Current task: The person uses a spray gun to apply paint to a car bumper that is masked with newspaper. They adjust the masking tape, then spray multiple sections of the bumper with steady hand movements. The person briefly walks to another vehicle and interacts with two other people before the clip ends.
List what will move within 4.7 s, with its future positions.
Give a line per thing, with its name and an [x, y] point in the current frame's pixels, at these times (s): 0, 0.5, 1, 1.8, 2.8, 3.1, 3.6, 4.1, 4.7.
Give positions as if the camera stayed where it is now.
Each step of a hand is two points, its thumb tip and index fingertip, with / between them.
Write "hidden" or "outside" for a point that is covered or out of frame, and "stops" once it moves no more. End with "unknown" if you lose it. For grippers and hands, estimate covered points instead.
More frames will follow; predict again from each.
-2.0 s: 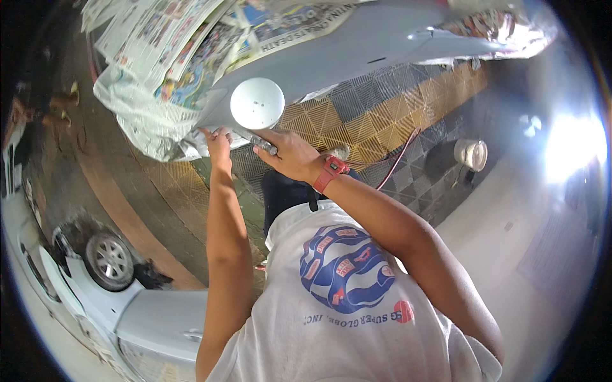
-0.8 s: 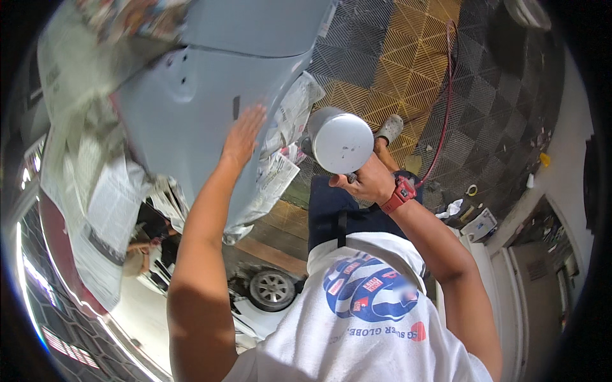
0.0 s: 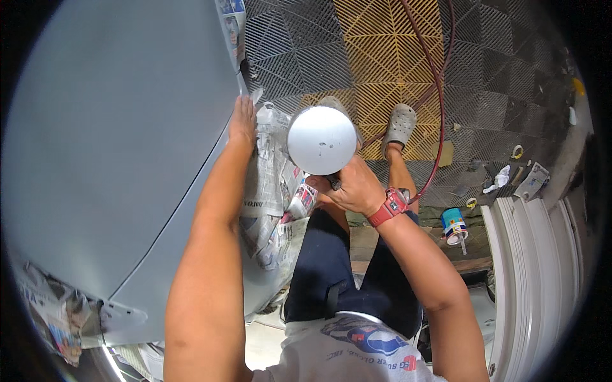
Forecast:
paint spray gun with metal cup: [322, 148] [310, 140] [330, 228] outside [512, 149] [504, 111] [511, 92] [508, 92] [513, 99]
red air hose: [438, 86] [441, 77] [514, 105] [566, 208] [545, 137] [479, 35] [469, 29] [470, 29] [507, 33]
left hand: [255, 131]/[255, 106] [259, 132]/[257, 108] [236, 201]/[238, 171] [267, 284]/[251, 250] [454, 286]/[466, 258] [499, 262]/[502, 245] [516, 249]/[515, 237] [517, 247]/[516, 234] [521, 247]/[517, 238]
right hand: [307, 182]/[311, 161] [305, 177]/[327, 167] [330, 254]/[345, 231] outside/[397, 357] [500, 155]/[498, 144] [490, 124]/[490, 116] [498, 100]/[498, 97] [494, 103]/[495, 100] [504, 147]/[507, 149]

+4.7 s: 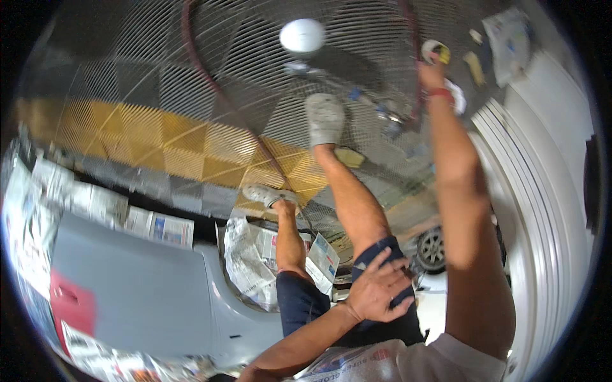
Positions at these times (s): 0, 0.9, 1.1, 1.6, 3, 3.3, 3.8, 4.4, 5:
masking tape roll with yellow core: [436, 53] [241, 272] [238, 281] [225, 293] [198, 374] [143, 321] [100, 344] outside hidden
left hand: [409, 299]/[411, 279] [246, 262]/[243, 249] [244, 269]/[248, 263] [220, 283]/[222, 282] [235, 317]/[233, 299] [225, 301]/[228, 291] outside [93, 370]/[93, 370] [92, 380]/[89, 381]
right hand: [419, 60]/[428, 52] [254, 259]/[250, 246] [246, 276]/[243, 267] [229, 284]/[226, 277] [191, 341]/[187, 332] [125, 226]/[131, 214] [81, 257]/[92, 252] unknown

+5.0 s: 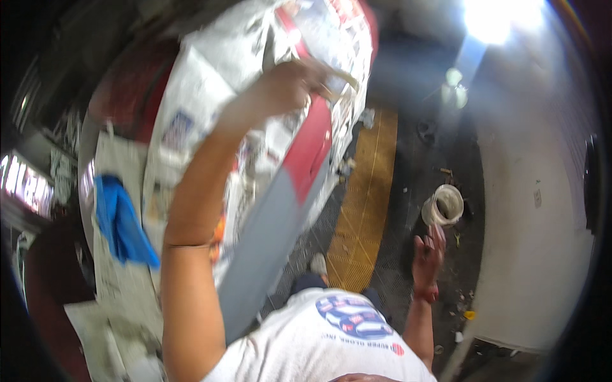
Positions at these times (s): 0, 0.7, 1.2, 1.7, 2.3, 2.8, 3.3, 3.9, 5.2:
masking tape roll with yellow core: [339, 84] [328, 347] [311, 349] [295, 300] hidden hidden hidden hidden [283, 280]
left hand: [314, 91]/[323, 83] [319, 345]/[319, 345] [280, 344]/[279, 345] [282, 311]/[280, 309] [270, 294]/[269, 291] [265, 288]/[267, 280] [264, 284]/[266, 279] [262, 282]/[264, 275] [265, 288]/[267, 285]
right hand: [421, 241]/[433, 226] [332, 355]/[325, 345] [307, 348]/[308, 347] [291, 305]/[290, 297] [279, 289]/[280, 286] [269, 293]/[268, 291] stops

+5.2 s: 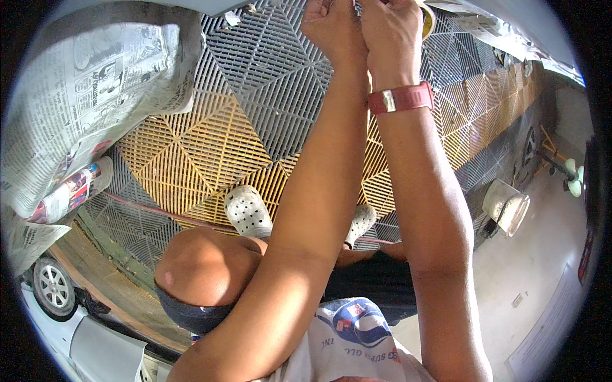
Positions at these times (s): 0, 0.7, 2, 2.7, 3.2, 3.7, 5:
paint spray gun with metal cup: hidden hidden [347, 276] [347, 276] [349, 276] [426, 279] [468, 176]
red air hose: [437, 350] [437, 350] [437, 350] [437, 350] [421, 334] [398, 310] [444, 286]
masking tape roll with yellow core: [427, 21] hidden [286, 321] hidden hidden hidden hidden
left hand: outside outside outside [226, 116]/[210, 101] [130, 210]/[121, 192] [188, 150]/[199, 92] [257, 30]/outside
right hand: outside outside [285, 328]/[282, 325] [336, 309]/[334, 306] [345, 278]/[342, 274] [418, 282]/[418, 271] [460, 298]/[438, 160]

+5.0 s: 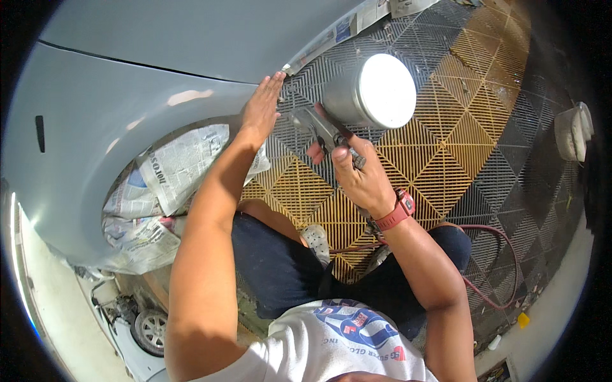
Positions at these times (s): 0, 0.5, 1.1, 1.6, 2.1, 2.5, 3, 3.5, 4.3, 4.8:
paint spray gun with metal cup: [356, 107] [361, 99] [377, 116] [386, 98] [415, 103] [369, 102] [359, 111] [353, 112] [366, 115] [337, 120]
red air hose: [502, 236] [507, 239] [508, 240] [511, 240] [511, 239] [507, 237] [506, 235] [505, 238] [500, 241] [504, 250]
left hand: [278, 112]/[281, 78] [195, 82]/[169, 37] [280, 92]/[293, 59] [273, 102]/[283, 67] [323, 24]/[339, 10] [247, 115]/[263, 88] [265, 117]/[277, 88] [190, 112]/[172, 83] [276, 78]/[276, 72] [242, 106]/[246, 101]
right hand: [334, 154]/[319, 114] [341, 152]/[320, 126] [361, 171]/[339, 132] [364, 139]/[341, 111] [384, 135]/[372, 105] [342, 140]/[328, 129] [337, 147]/[328, 160] [330, 167]/[312, 142] [350, 150]/[331, 151] [323, 159]/[308, 155]

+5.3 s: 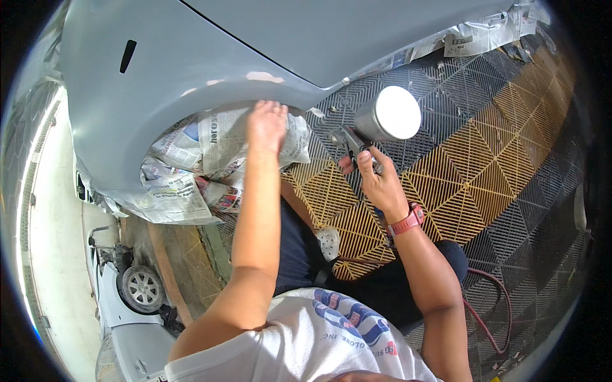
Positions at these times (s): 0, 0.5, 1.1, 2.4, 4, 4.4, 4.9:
paint spray gun with metal cup: [377, 125] [399, 136] [398, 132] [393, 115] [396, 125] [384, 120] [375, 110]
red air hose: [499, 285] [494, 271] [486, 263] [494, 273] [504, 264] [501, 263] [499, 274]
left hand: [270, 103]/[261, 99] [326, 96]/[324, 94] [330, 94]/[328, 87] [233, 209]/[242, 205] [324, 128]/[339, 116] [319, 141]/[325, 125] [308, 152]/[314, 130]
right hand: [358, 150]/[351, 162] [377, 158]/[364, 156] [375, 149]/[361, 152] [381, 125]/[366, 137] [373, 137]/[361, 145] [361, 134]/[354, 141] [357, 122]/[352, 135]

